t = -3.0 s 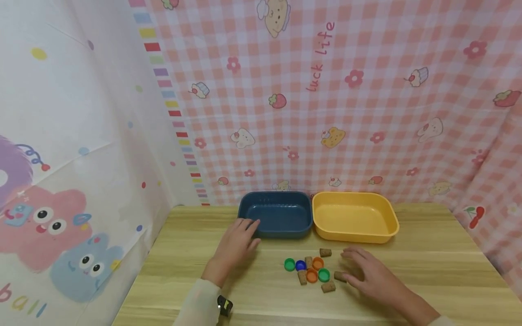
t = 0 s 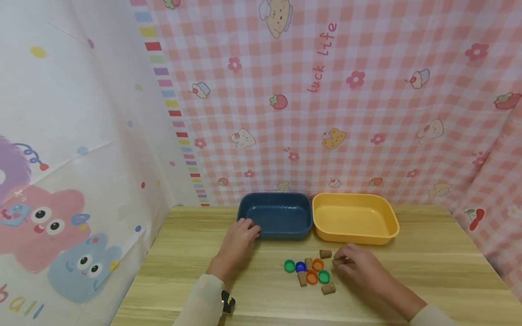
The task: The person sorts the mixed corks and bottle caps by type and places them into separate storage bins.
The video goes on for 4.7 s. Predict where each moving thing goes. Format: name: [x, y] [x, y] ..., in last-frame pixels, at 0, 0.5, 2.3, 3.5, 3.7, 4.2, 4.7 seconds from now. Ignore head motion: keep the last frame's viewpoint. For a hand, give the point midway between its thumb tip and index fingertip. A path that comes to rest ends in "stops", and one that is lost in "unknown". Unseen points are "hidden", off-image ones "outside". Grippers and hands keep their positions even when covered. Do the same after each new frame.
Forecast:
brown cork: [338, 262] [335, 250] [307, 214] [293, 209] [291, 209] stops
right hand: [330, 259] [329, 248] [301, 214] [288, 208] [286, 208] stops

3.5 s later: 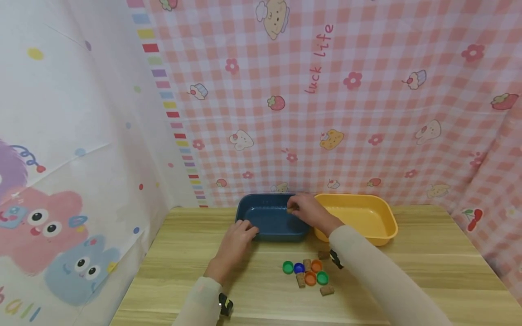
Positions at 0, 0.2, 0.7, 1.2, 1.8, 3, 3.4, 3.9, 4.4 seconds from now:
brown cork: [291, 210] [290, 210] [285, 211] [287, 212] [288, 220] stops
right hand: [286, 209] [285, 209] [280, 210] [282, 211] [281, 210] [288, 211] [293, 218] [301, 231] [308, 242]

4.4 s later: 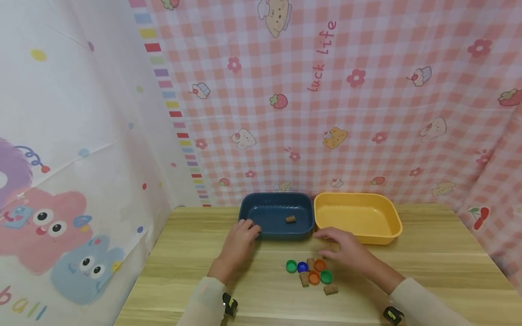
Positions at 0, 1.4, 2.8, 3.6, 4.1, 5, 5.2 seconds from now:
brown cork: hidden [327, 253] [328, 255] [327, 252] [326, 237] [312, 218] [307, 215]
right hand: [311, 241] [318, 252] [321, 252] [319, 250] [319, 237] [304, 217] [301, 215]

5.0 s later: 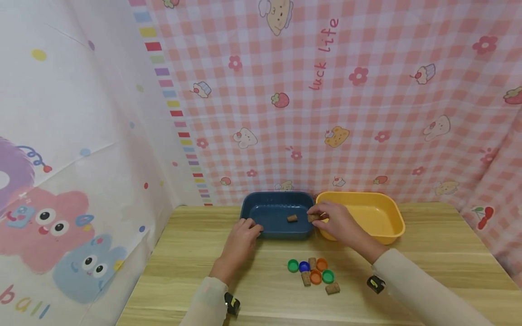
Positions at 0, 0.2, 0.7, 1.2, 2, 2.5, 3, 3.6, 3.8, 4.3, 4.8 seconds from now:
brown cork: [313, 217] [309, 215] [301, 210] [294, 208] [291, 209] [291, 210] [291, 213] [292, 220] [293, 224] [294, 230] [294, 230]
right hand: [306, 217] [303, 214] [294, 210] [288, 208] [285, 207] [285, 209] [285, 210] [286, 211] [287, 210] [288, 211] [294, 213]

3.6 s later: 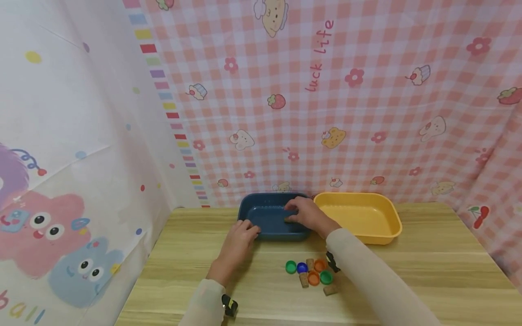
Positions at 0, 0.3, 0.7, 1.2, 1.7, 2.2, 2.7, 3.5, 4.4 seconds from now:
right hand: [284, 212] [284, 211] [285, 212] [291, 214] [298, 224] [305, 236] [315, 251] [327, 277] [329, 285]

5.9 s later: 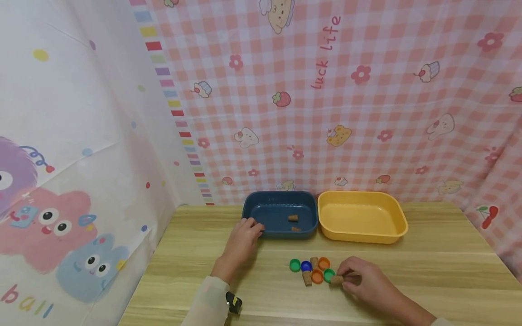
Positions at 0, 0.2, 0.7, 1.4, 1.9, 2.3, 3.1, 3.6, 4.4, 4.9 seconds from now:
brown cork: [337, 280] [337, 276] [332, 255] [319, 229] [310, 218] [302, 211] [296, 209] [292, 210] [289, 212] [290, 229]
right hand: [335, 275] [335, 271] [332, 253] [318, 228] [310, 217] [302, 210] [295, 208] [291, 208] stops

